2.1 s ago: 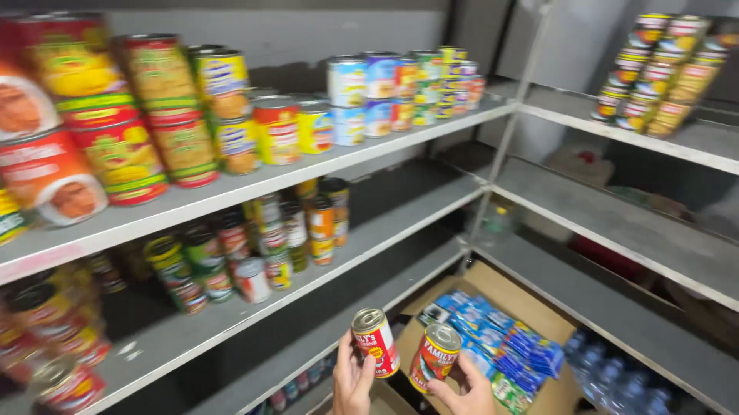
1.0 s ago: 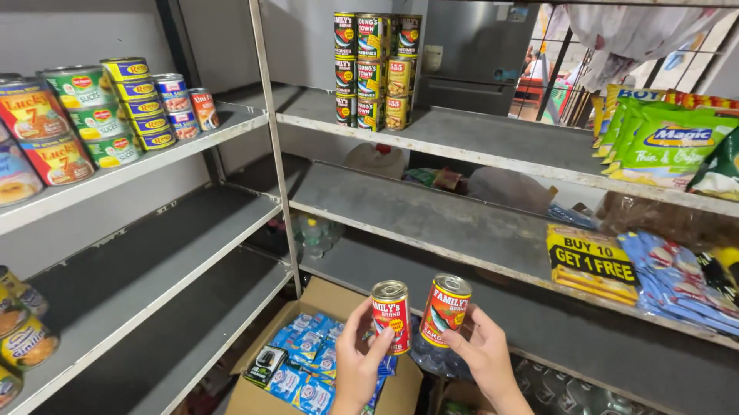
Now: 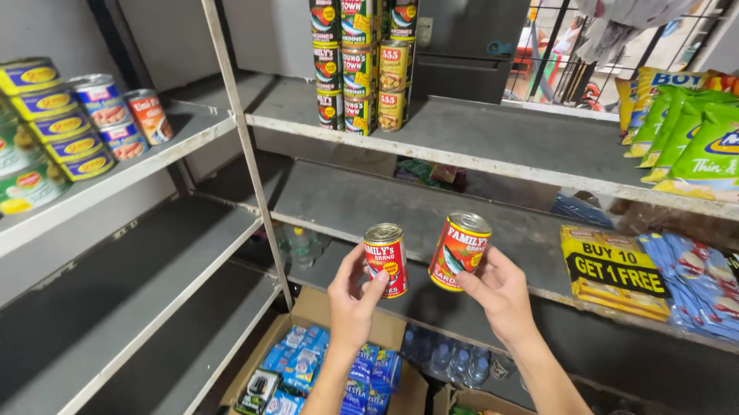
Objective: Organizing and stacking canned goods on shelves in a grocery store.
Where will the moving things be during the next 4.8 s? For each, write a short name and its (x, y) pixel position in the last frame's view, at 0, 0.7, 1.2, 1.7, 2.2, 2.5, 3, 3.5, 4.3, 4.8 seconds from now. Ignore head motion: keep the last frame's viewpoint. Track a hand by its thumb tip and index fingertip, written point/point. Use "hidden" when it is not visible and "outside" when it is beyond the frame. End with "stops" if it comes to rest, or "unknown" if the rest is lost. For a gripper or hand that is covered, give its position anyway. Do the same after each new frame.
orange-red Family's Brand sardine can: (460, 251) (407, 135) (408, 48) (408, 15) (388, 4) (397, 5) (396, 3) outside stops
red Family's Brand sardine can: (386, 261) (357, 181) (360, 158) (362, 146) (359, 146) (356, 152) (359, 155) (358, 149) (390, 98) (388, 104)
left hand: (385, 274)/(371, 243) (360, 193)/(352, 170) (362, 175)/(355, 151) (365, 162)/(356, 138) (364, 166)/(352, 140) (361, 170)/(352, 144) (363, 172)/(354, 148) (362, 169)/(352, 145) (377, 128)/(367, 109) (387, 135)/(377, 110)
right hand: (459, 276)/(460, 246) (415, 166)/(423, 140) (417, 79)/(430, 59) (412, 41)/(425, 21) (394, 27)/(407, 9) (401, 24)/(414, 10) (399, 26)/(416, 10) (397, 37)/(425, 13) (395, 117)/(399, 96) (399, 119)/(403, 97)

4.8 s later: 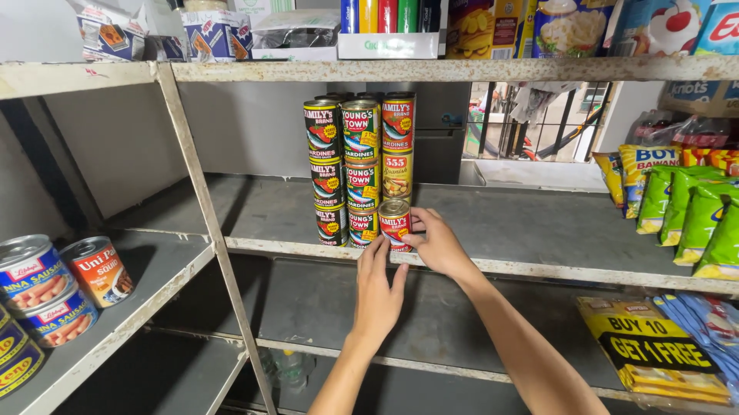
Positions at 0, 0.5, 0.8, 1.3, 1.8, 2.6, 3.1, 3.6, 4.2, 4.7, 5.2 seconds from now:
left hand: (405, 266)/(386, 238) (411, 269)/(389, 240) (407, 277)/(388, 245) outside/(335, 410) outside unknown
right hand: (405, 237)/(404, 213) (408, 236)/(407, 215) (404, 244)/(409, 208) outside/(385, 405) outside outside unknown

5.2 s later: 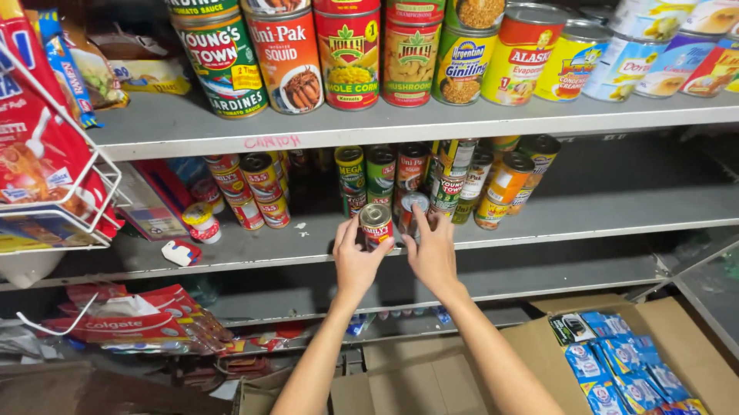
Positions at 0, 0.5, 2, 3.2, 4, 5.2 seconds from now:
red Family's Brand sardine can: (376, 226) (375, 231) outside outside outside outside
small orange Uni-Pak squid can: (413, 212) (421, 229) outside outside outside outside
left hand: (392, 240)/(363, 210) (386, 247)/(361, 216) outside outside outside outside
right hand: (406, 237)/(417, 203) (413, 238)/(435, 229) outside outside outside outside

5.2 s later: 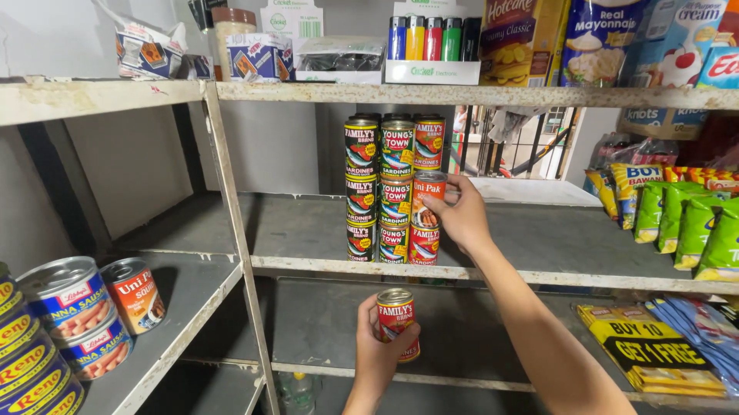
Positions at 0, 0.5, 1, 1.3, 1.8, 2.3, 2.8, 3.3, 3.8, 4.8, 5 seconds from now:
red Family's Brand sardine can: (397, 325) (407, 276) (442, 225) (453, 191) (449, 145) (438, 149) (437, 143) (435, 154) (435, 154) hidden hidden
left hand: (417, 326)/(388, 295) (409, 267)/(390, 250) (403, 207)/(406, 203) (413, 181)/(417, 181) (416, 187)/(416, 174) (418, 196)/(422, 185) (421, 205)/(422, 193) (414, 241)/(410, 226) outside unknown
right hand: (425, 200)/(440, 180) (437, 261)/(438, 249) (439, 251)/(452, 212) (447, 210)/(458, 178) (443, 156)/(459, 133) (435, 155)/(448, 134) (431, 171)/(455, 145) (444, 220)/(462, 197) outside outside unknown

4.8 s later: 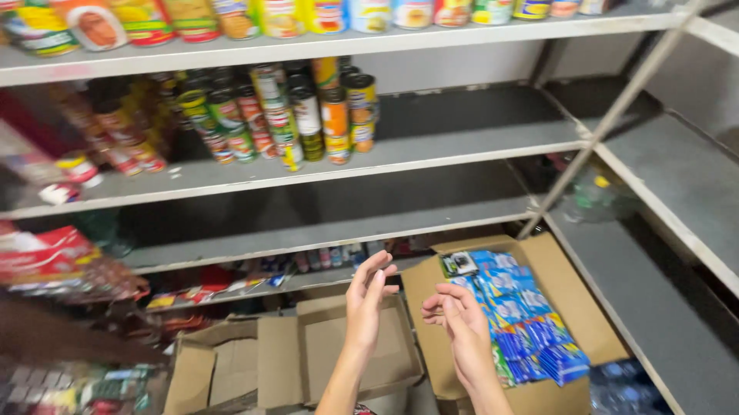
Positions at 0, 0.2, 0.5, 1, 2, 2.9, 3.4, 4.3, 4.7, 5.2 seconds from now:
green Young's Town sardine can: (269, 83) (269, 83) (269, 83) (269, 83) (271, 84) (306, 154) (327, 220) outside outside outside
green Young's Town sardine can: (281, 120) (281, 120) (281, 120) (281, 120) (280, 118) (268, 164) (303, 216) (558, 406) outside (652, 397)
left hand: (380, 272)/(384, 253) (335, 267)/(339, 248) (285, 248)/(290, 233) (265, 179)/(259, 164) (286, 132)/(267, 113) (266, 175)/(269, 159) (294, 218)/(312, 201) (551, 390)/(583, 393) outside (649, 380)/(683, 392)
right hand: (448, 298)/(437, 287) (402, 280)/(392, 271) (336, 244)/(330, 238) (287, 166)/(290, 161) (266, 98)/(287, 79) (306, 168)/(317, 149) (342, 223)/(337, 206) outside outside outside

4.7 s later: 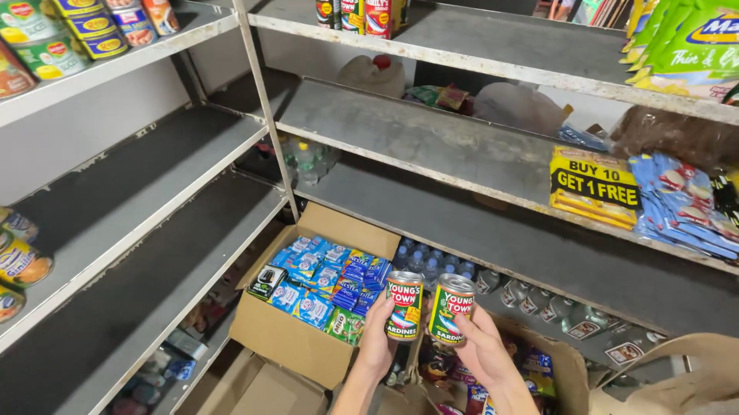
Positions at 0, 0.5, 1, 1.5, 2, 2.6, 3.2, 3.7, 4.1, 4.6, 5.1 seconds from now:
green Young's Town sardine can: (451, 310) (441, 260) (419, 155) (407, 50) (413, 15) (412, 16) (410, 7) (409, 11) (412, 10) (408, 8) outside
green Young's Town sardine can: (403, 305) (394, 253) (372, 170) (366, 88) (363, 92) (368, 104) (370, 97) (381, 80) (383, 80) (384, 62) (406, 10)
left hand: (391, 300)/(404, 280) (384, 252)/(402, 241) (377, 177)/(376, 160) (378, 97)/(377, 86) (374, 101)/(375, 88) (376, 113)/(378, 97) (379, 107)/(381, 91) (385, 83)/(374, 62) (387, 83)/(371, 58) (389, 67)/(379, 52) (411, 13)/outside
right hand: (460, 315)/(446, 294) (444, 263)/(439, 242) (415, 173)/(424, 148) (405, 69)/(414, 43) (411, 23)/(421, 8) (404, 37)/(425, 16) (401, 28)/(420, 17) (401, 30)/(420, 22) (403, 27)/(420, 17) (409, 16)/(422, 11) (413, 26)/outside

